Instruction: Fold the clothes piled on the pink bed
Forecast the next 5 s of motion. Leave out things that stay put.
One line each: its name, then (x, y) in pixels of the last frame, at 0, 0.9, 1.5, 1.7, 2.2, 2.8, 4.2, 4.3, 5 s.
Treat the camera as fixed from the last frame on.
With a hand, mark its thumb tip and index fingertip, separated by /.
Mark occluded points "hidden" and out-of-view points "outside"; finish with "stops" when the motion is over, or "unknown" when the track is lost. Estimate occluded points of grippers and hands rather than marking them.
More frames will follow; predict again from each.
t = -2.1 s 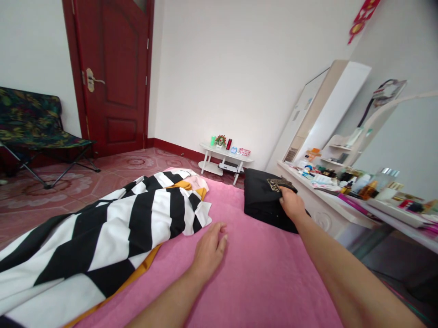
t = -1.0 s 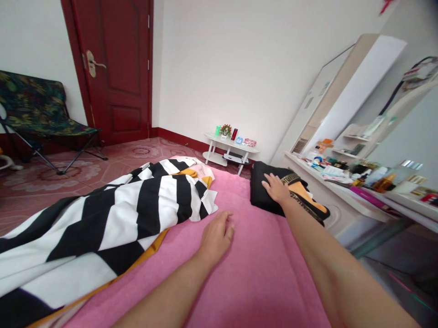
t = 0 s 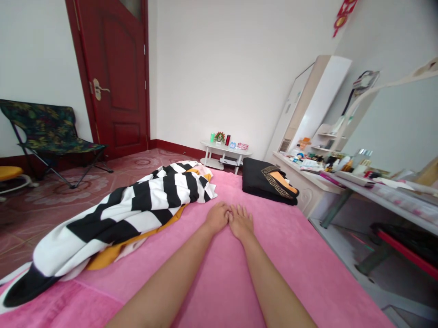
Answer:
black and white striped shirt: (133, 207) (133, 207) (133, 207) (133, 207) (143, 211) (204, 243) (201, 240) (202, 243) (225, 242)
left hand: (227, 213)/(232, 213) (226, 214)/(231, 212) (201, 219)/(207, 216) (167, 186)/(170, 169) (161, 192)/(161, 181) (241, 218)/(238, 196) (208, 213)/(202, 206) (220, 211)/(215, 205) (238, 226)/(243, 199)
right hand: (230, 213)/(232, 206) (233, 217)/(232, 210) (233, 217)/(231, 213) (234, 217)/(231, 213) (233, 218)/(230, 214) (282, 214)/(271, 212) (260, 209)/(260, 204) (238, 212)/(244, 194) (269, 200)/(265, 189)

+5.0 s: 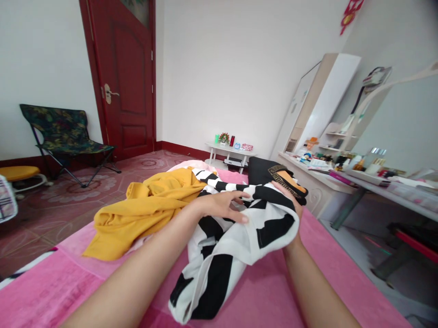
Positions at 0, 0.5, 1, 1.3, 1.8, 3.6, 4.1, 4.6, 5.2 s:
black and white striped shirt: (233, 239) (257, 245) (253, 229) (255, 216) (250, 218) hidden (246, 229) (269, 232) (253, 239)
yellow garment: (145, 208) (145, 208) (145, 208) (145, 208) (145, 208) (145, 208) (145, 208) (145, 208) (158, 195)
left hand: (246, 220)/(250, 196) (221, 215)/(231, 206) (215, 167)/(214, 159) (185, 168)/(180, 159) (233, 222)/(229, 200) (195, 187)/(201, 172) (185, 187)/(180, 170) (246, 211)/(252, 206) (208, 220)/(211, 207)
right hand: (278, 196)/(274, 185) (335, 209)/(330, 206) (262, 217)/(266, 214) (325, 208)/(330, 217) (293, 217)/(297, 216) unknown

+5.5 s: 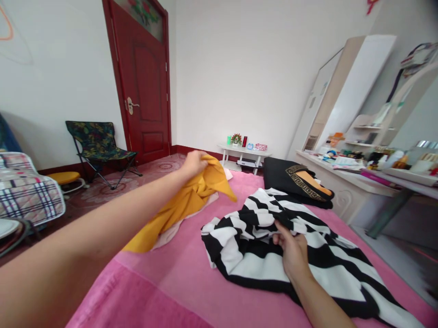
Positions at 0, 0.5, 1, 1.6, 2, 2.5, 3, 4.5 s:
black and white striped shirt: (274, 248) (280, 250) (282, 250) (279, 233) (273, 230) (270, 215) (273, 217) (270, 252)
yellow garment: (185, 199) (176, 208) (154, 212) stops
left hand: (205, 168)/(209, 162) (204, 186)/(203, 182) (235, 213)/(237, 211) (230, 255)/(223, 255) (225, 255)/(235, 234) (231, 199)/(233, 198) (230, 199)/(230, 198) (197, 182)/(194, 185)
right hand: (275, 221)/(277, 223) (275, 219)/(279, 220) (279, 221)/(283, 214) (269, 237)/(266, 239) (352, 321)/(311, 284) (327, 227)/(316, 216) (344, 275)/(326, 253) (431, 309)/(402, 298)

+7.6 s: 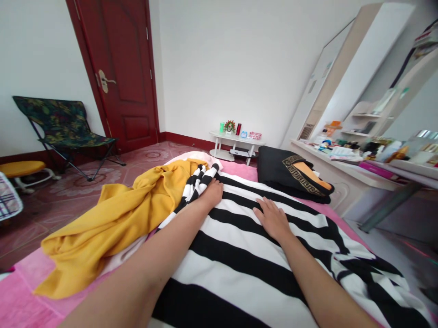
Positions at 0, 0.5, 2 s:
black and white striped shirt: (243, 246) (234, 249) (236, 243)
left hand: (221, 190)/(222, 190) (201, 169)/(205, 160) (213, 179)/(213, 171)

